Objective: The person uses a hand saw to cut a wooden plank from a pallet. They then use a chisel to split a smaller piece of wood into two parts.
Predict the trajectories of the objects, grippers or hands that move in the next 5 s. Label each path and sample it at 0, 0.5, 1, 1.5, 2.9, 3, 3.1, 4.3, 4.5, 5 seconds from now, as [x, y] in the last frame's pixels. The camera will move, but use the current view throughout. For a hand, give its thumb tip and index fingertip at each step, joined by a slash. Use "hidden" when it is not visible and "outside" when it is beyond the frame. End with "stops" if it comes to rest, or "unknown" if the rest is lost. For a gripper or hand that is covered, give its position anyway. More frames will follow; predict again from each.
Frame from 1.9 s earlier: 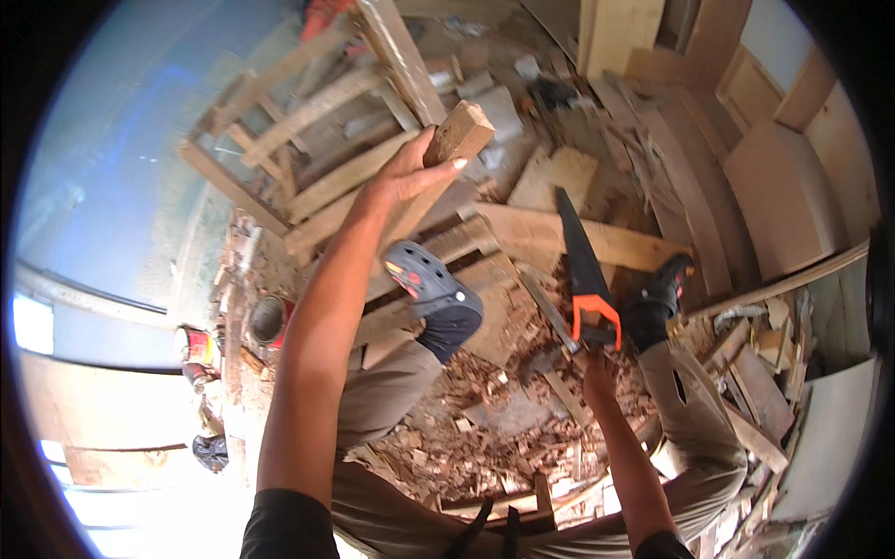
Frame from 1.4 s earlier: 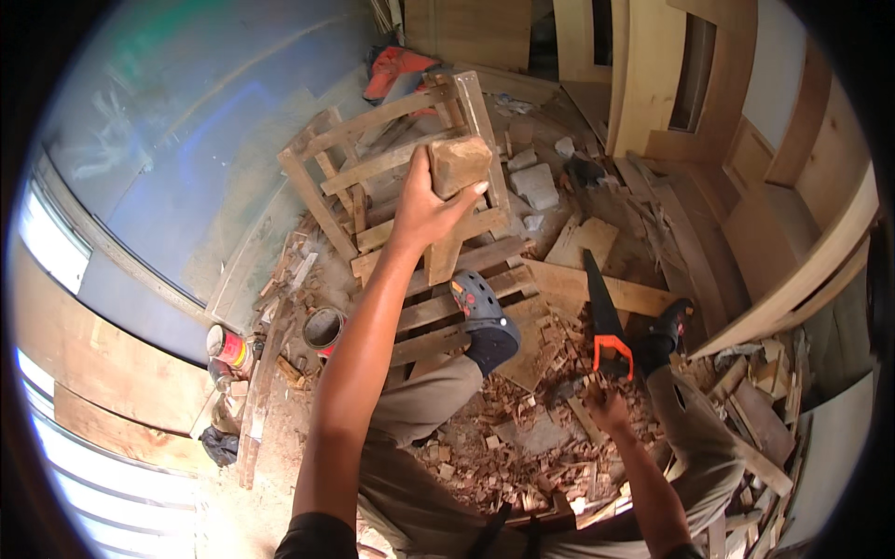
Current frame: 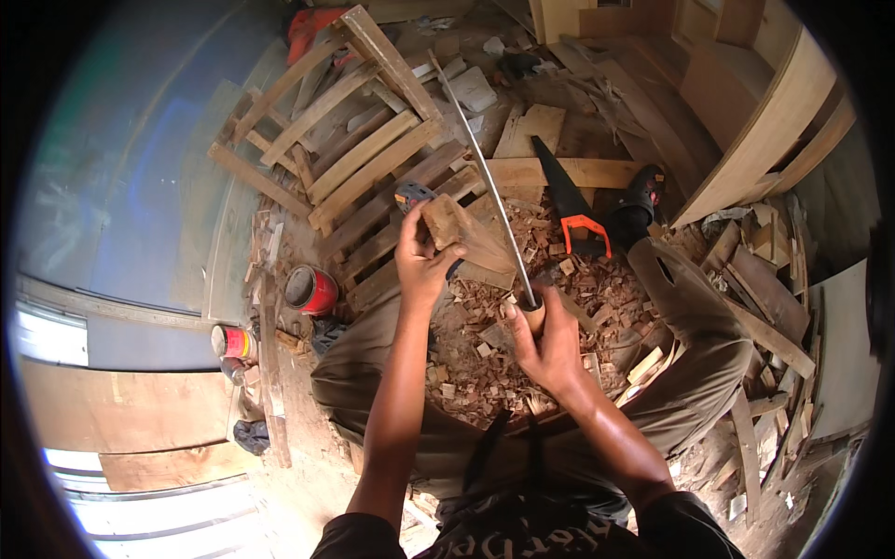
short thick wooden plank: [468, 240] [484, 241] [486, 242] [483, 237] [488, 254] [488, 254] [473, 250] [468, 278] [476, 273] [454, 265]
machete with wooden handle: [492, 196] [490, 199] [533, 163] [493, 204] [640, 166] [623, 170] [500, 248] [465, 253] [544, 202] [531, 195]
left hand: [468, 245]/[428, 201] [507, 264]/[470, 212] [502, 262]/[465, 214] [501, 262]/[464, 217] [507, 289]/[466, 239] [507, 289]/[465, 239] [497, 282]/[453, 235] [480, 309]/[441, 258] [486, 311]/[444, 259] [442, 292]/[413, 251]
right hand: [510, 310]/[527, 292] [508, 308]/[525, 289] [515, 302]/[536, 276] [509, 298]/[523, 293] [534, 318]/[548, 300] [527, 320]/[540, 305] [517, 324]/[530, 319] [488, 341]/[501, 333] [496, 331]/[512, 310] [515, 315]/[531, 314]

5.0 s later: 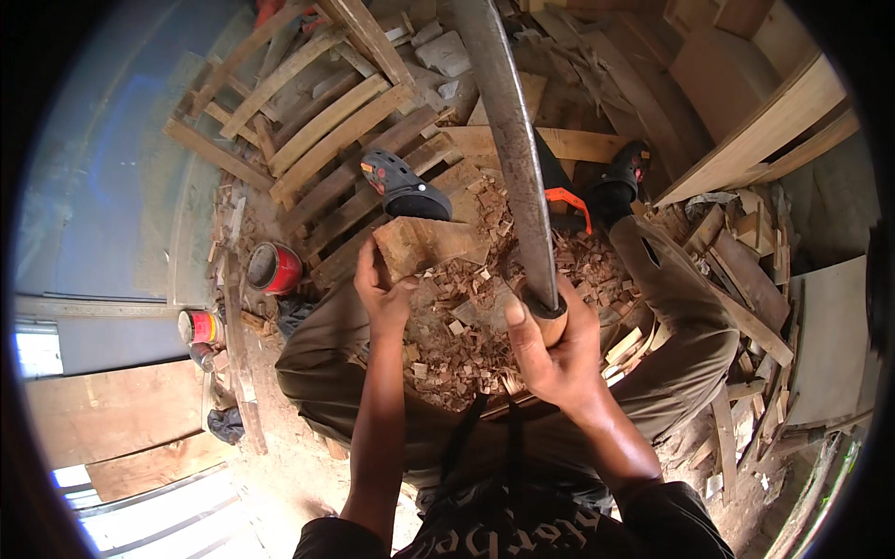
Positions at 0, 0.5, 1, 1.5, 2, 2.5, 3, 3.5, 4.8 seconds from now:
short thick wooden plank: [427, 243] [426, 242] [438, 241] [440, 242] [442, 250] [435, 269] [433, 264] [433, 267] [433, 259]
machete with wooden handle: [517, 168] [416, 209] [474, 174] [440, 207] [487, 227] [438, 235] [423, 232] [420, 239] [394, 191]
left hand: [413, 274]/[381, 227] [405, 276]/[382, 225] [441, 276]/[403, 222] [447, 270]/[408, 216] [442, 283]/[407, 227] [442, 303]/[409, 239] [433, 307]/[400, 246] [432, 314]/[397, 250] [451, 298]/[398, 237]
right hand: [500, 308]/[517, 305] [463, 339]/[480, 312] [473, 353]/[494, 304] [477, 318]/[495, 310] [502, 312]/[513, 323] [479, 332]/[494, 324] [469, 333]/[481, 338] [465, 337]/[480, 341] [458, 330]/[478, 304]

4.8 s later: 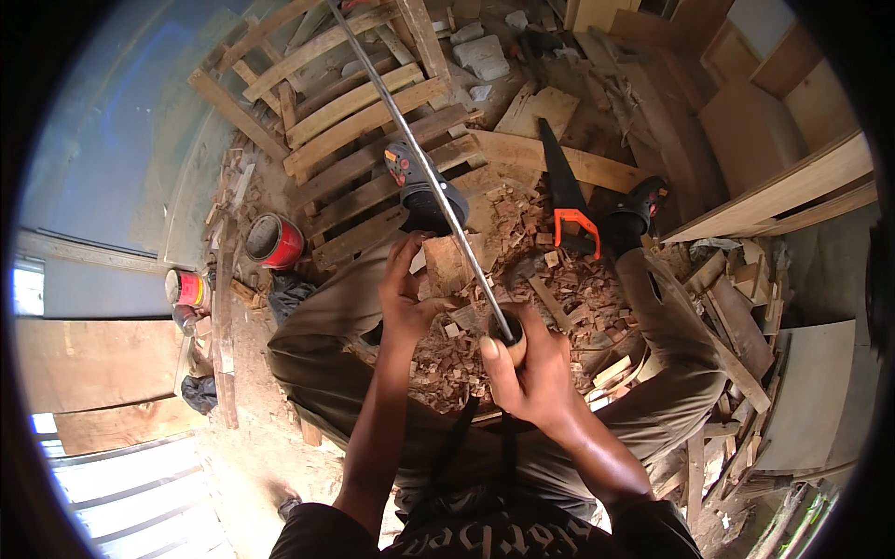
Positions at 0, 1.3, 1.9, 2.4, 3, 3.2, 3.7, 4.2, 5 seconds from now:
short thick wooden plank: [453, 263] [456, 280] [447, 282] [443, 273] [440, 288] [437, 284] [439, 286] [425, 266] [433, 262]
machete with wooden handle: [434, 189] [462, 245] [455, 244] [450, 248] [507, 166] [535, 175] [563, 182] [408, 258] [383, 223]
left hand: [464, 304]/[422, 236] [468, 314]/[432, 240] [462, 314]/[424, 240] [454, 319]/[414, 244] [436, 339]/[419, 266] [427, 340]/[408, 268] [431, 341]/[400, 267] [431, 309]/[370, 254] [403, 270]/[392, 272]
right hand: [479, 340]/[498, 315] [486, 327]/[501, 327] [484, 327]/[500, 334] [486, 338]/[502, 334] [464, 248]/[478, 255] [486, 243]/[492, 255] [530, 233]/[543, 247] [451, 358]/[469, 348] [451, 360]/[475, 332]

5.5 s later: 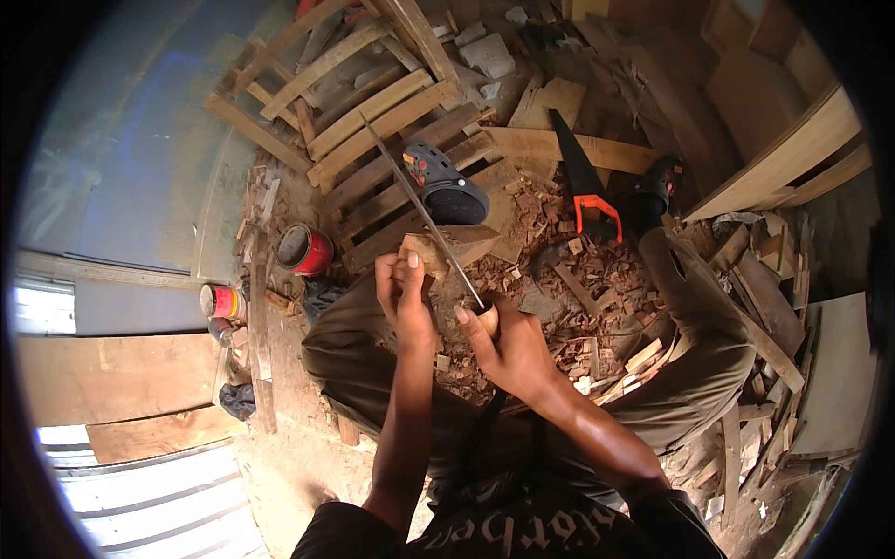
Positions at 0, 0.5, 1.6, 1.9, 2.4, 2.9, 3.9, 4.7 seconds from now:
short thick wooden plank: [447, 247] [452, 246] [442, 255] [442, 257] [441, 253] [445, 260] [436, 263] [432, 263]
machete with wooden handle: [429, 226] [437, 227] [474, 200] [437, 238] [426, 245] [416, 251] [360, 289] [357, 245]
left hand: [410, 257]/[408, 262] [420, 252]/[418, 261] [417, 262]/[413, 269] [404, 266]/[400, 268] [400, 273]/[400, 277] [396, 278]/[399, 279] [375, 286]/[380, 275] [372, 290]/[375, 278]
right hand: [464, 320]/[480, 309] [475, 312]/[495, 314] [474, 339]/[497, 313] [467, 320]/[482, 325] [464, 330]/[486, 324] [462, 324]/[484, 320] [439, 372]/[462, 346] [439, 349]/[454, 322]

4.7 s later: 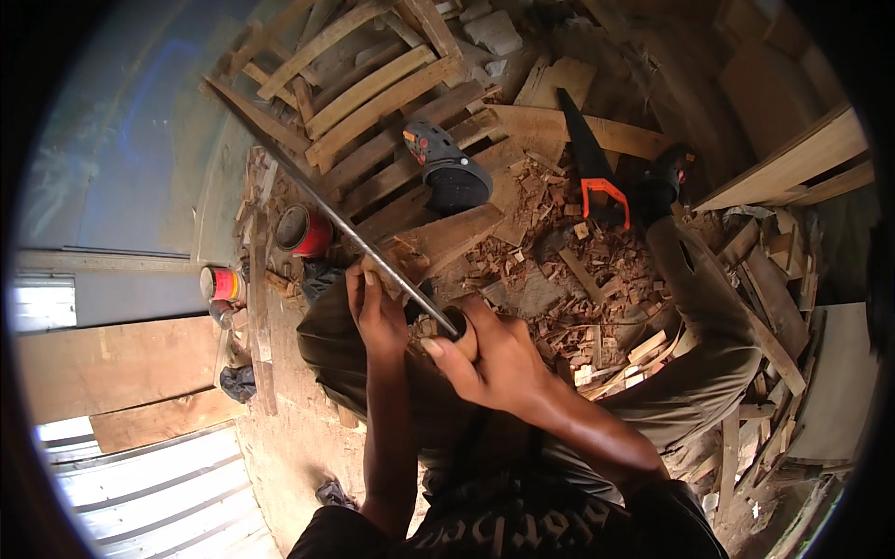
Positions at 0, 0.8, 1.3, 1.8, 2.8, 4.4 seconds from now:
machete with wooden handle: [350, 231] [417, 255] [401, 272] [393, 274] [397, 263] [364, 262]
left hand: [367, 276]/[371, 263] [373, 275]/[380, 265] [369, 281]/[377, 263] [388, 290]/[377, 271] [369, 288]/[374, 272] [370, 290]/[369, 266]
right hand: [435, 343]/[452, 314] [452, 322]/[472, 314] [450, 336]/[469, 326] [443, 335]/[463, 324] [440, 342]/[459, 328] [430, 350]/[453, 336]

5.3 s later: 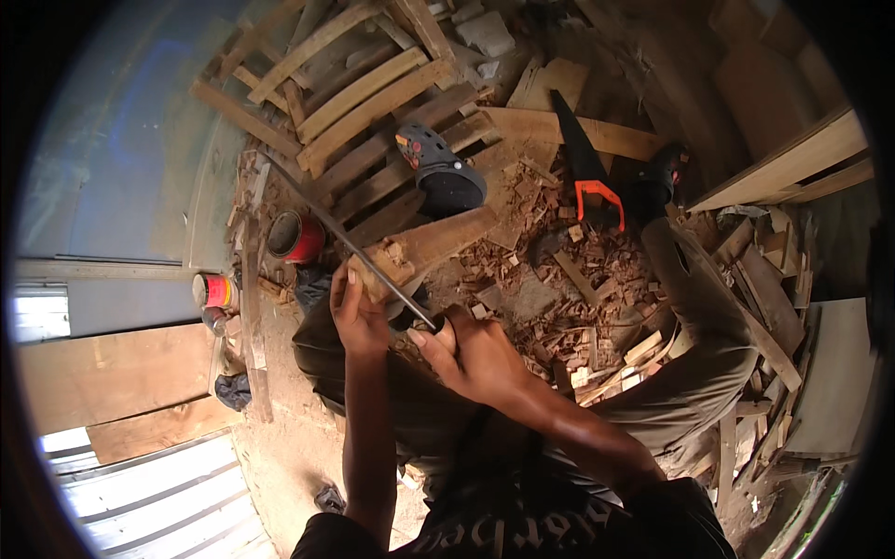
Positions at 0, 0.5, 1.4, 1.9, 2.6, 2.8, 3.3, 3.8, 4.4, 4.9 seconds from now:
short thick wooden plank: [424, 249] [414, 246] [410, 254] [411, 261] [425, 237] [428, 248] [482, 319] [538, 269] [433, 121] [467, 140]
machete with wooden handle: [358, 253] [340, 254] [381, 268] [568, 279] [562, 261] [556, 251] [532, 374] [532, 374] [532, 374] hidden
left hand: [347, 269]/[355, 249] [350, 272]/[354, 253] [368, 287]/[345, 266] [318, 289]/[335, 261] [399, 259]/[356, 226] [403, 265]/[355, 225] [472, 321]/[448, 263] [463, 325]/[409, 272] [454, 177]/[379, 91] [468, 163]/[465, 121]
right hand: [423, 333]/[448, 323] [411, 344]/[435, 330] [422, 320]/[440, 313] [561, 283]/[571, 301] [559, 293]/[571, 282] [544, 293]/[557, 271] [482, 335]/[488, 272] [520, 225]/[599, 154] [519, 60]/[562, 44] [593, 206]/[599, 199]

